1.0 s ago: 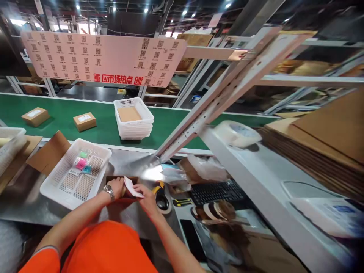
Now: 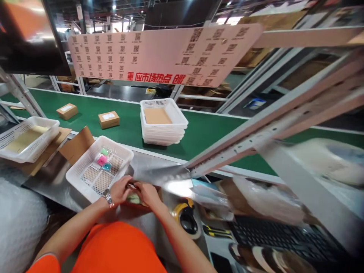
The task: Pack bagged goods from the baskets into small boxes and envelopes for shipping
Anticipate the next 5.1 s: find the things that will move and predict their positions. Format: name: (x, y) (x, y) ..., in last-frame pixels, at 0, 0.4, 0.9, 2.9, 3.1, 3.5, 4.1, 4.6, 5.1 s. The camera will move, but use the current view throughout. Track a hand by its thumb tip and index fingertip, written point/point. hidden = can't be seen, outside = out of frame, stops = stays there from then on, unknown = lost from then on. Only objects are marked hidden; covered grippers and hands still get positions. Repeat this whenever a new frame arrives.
bagged pink, green and blue goods: (104, 160) (103, 159) (105, 158) (103, 149) (119, 161) (146, 193) (145, 194) (146, 196) (147, 198)
pink and white printed card: (143, 193) (138, 189) (170, 187) (199, 211) (197, 205) (197, 206) (207, 217) (232, 222) (200, 213)
left hand: (126, 190)/(131, 177) (107, 172)/(102, 158) (108, 166)/(109, 163) (106, 148)/(106, 146) (122, 162)/(123, 155) (144, 196)/(152, 192) (145, 197)/(148, 191) unknown

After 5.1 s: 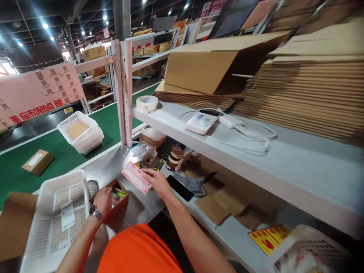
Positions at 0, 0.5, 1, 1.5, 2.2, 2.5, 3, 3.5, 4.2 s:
bagged pink, green and blue goods: (114, 199) (107, 202) stops
pink and white printed card: (134, 175) (125, 185) stops
left hand: (112, 195)/(113, 188) (115, 186)/(115, 190) (112, 185)/(112, 188) (112, 185)/(112, 189) (112, 185)/(113, 189) (113, 186)/(114, 190) (113, 186)/(114, 192) (113, 187)/(114, 193) (115, 189)/(114, 196)

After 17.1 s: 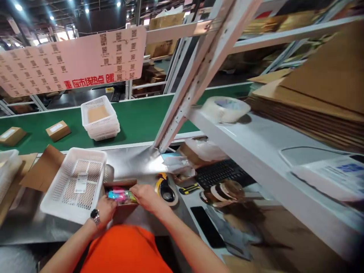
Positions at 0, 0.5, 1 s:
right hand: (134, 193)/(132, 194) (126, 194)/(122, 194) (120, 194)/(119, 196)

